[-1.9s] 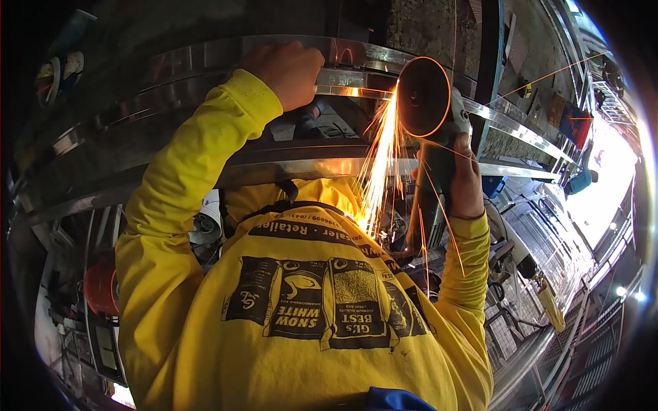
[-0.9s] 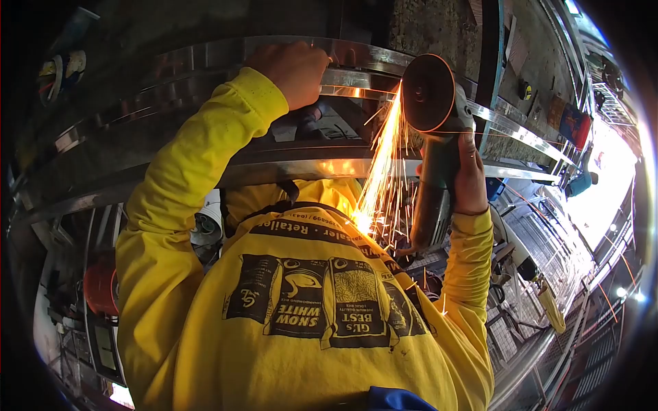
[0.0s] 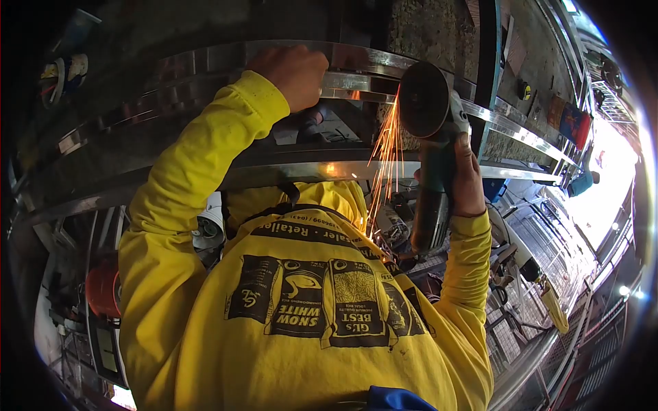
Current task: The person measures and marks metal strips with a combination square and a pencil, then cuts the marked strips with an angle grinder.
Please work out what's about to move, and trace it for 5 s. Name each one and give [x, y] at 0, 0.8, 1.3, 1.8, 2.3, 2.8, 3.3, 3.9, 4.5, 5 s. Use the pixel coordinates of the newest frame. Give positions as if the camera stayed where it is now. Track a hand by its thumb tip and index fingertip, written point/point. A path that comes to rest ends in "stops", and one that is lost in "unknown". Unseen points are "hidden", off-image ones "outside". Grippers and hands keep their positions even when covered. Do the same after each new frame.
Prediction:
green angle grinder: [437, 148] [452, 180] [429, 173] [417, 172] [416, 172] [414, 172] [416, 173] [422, 171] [424, 168] [426, 166]
left hand: [314, 90]/[313, 69] [328, 94]/[320, 76] [317, 99]/[317, 79] [312, 96]/[319, 78] [311, 92]/[320, 76] [312, 89]/[319, 79] [311, 91]/[320, 78] [316, 91]/[322, 78] stops
right hand: [464, 134]/[431, 134] [484, 203]/[443, 162] [458, 182]/[422, 163] [441, 182]/[417, 155] [440, 181]/[413, 157] [436, 180]/[418, 152] [437, 179]/[417, 158] [448, 172]/[418, 158] [451, 166]/[424, 153] [454, 164]/[421, 154]

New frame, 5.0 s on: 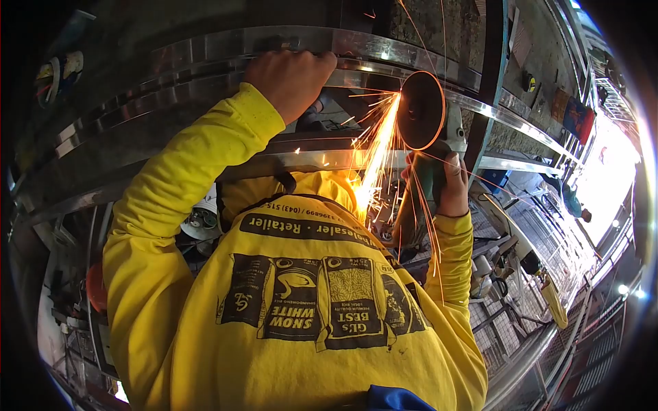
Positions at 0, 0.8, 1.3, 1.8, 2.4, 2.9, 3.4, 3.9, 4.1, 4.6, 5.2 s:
right hand: [457, 154]/[422, 143] [456, 151]/[429, 137] [457, 149]/[424, 137] [454, 150]/[424, 141] [456, 148]/[428, 136] [460, 147]/[427, 134] [453, 147]/[426, 136] [457, 146]/[426, 136] [458, 145]/[426, 135] stops

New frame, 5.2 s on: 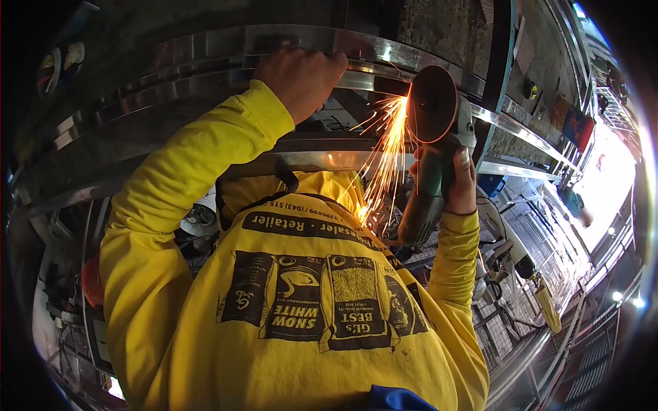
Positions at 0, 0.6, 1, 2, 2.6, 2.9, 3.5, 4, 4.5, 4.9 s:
green angle grinder: [436, 151] [458, 163] [447, 172] [426, 167] [427, 167] [427, 167] [430, 161] stops
left hand: [321, 72]/[325, 64] [346, 110]/[317, 92] [335, 92]/[327, 66] stops
right hand: [464, 147]/[429, 136] [489, 181]/[449, 146] [474, 191]/[443, 159] [447, 173]/[427, 152] [453, 168]/[422, 156] [455, 167]/[423, 154] [459, 162]/[426, 148] [458, 160]/[426, 147] stops

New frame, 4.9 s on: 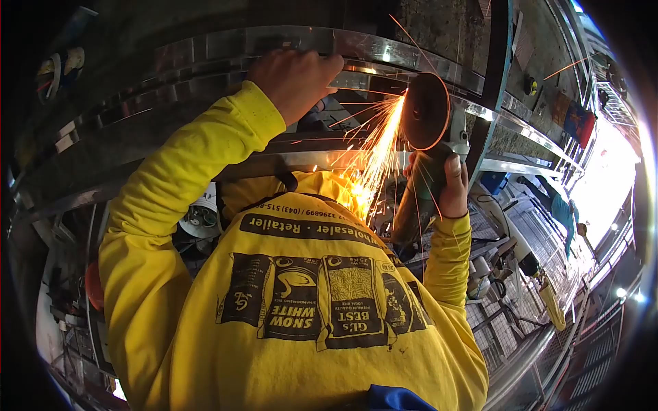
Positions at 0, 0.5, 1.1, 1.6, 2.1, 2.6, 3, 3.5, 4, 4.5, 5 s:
green angle grinder: [429, 156] [429, 156] [427, 156] [429, 154] [428, 154] [430, 149] [453, 166] [441, 172] [425, 169] [419, 165] [420, 164]
left hand: [330, 92]/[322, 70] [329, 91]/[321, 70] [329, 91]/[320, 71] [328, 89]/[320, 70] [327, 89]/[319, 70] [325, 89]/[317, 68] [348, 107]/[324, 88] [340, 87]/[332, 61] stops
right hand: [453, 155]/[428, 142] [456, 156]/[422, 144] [452, 154]/[425, 142] [454, 152]/[427, 139] [451, 154]/[424, 141] [460, 145]/[426, 135] [490, 184]/[439, 149] [461, 191]/[439, 156] [454, 181]/[422, 157] [446, 173]/[418, 149] [443, 169]/[425, 146]

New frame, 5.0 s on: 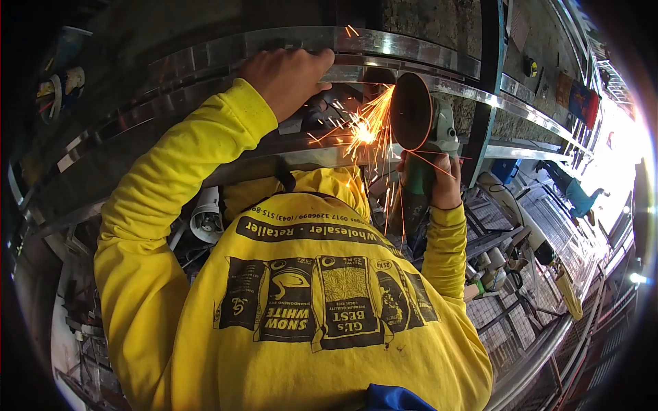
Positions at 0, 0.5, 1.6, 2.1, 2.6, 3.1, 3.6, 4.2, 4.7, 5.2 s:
green angle grinder: [418, 153] [422, 149] [423, 148] [422, 145] [418, 143] [415, 153] [412, 160] [409, 162] [416, 189] [453, 203]
long shiny metal strip: [347, 73] [346, 73] [347, 73] [345, 74] [342, 71] [338, 72] [340, 84] [339, 86] [298, 79] [296, 41]
left hand: [325, 85]/[317, 59] [325, 87]/[316, 62] [324, 84]/[318, 61] [325, 86]/[319, 61] [319, 81]/[313, 60] [308, 86]/[307, 54] [313, 97]/[312, 68] [315, 100]/[309, 75] [301, 97]/[284, 71] [287, 72]/[262, 39]
right hand: [442, 156]/[422, 134] [451, 152]/[418, 136] [444, 146]/[418, 130] [451, 144]/[415, 131] [440, 138]/[420, 125] [441, 157]/[415, 135] [428, 164]/[424, 130] [431, 165]/[416, 138] [429, 214]/[410, 171] [451, 241]/[437, 187]

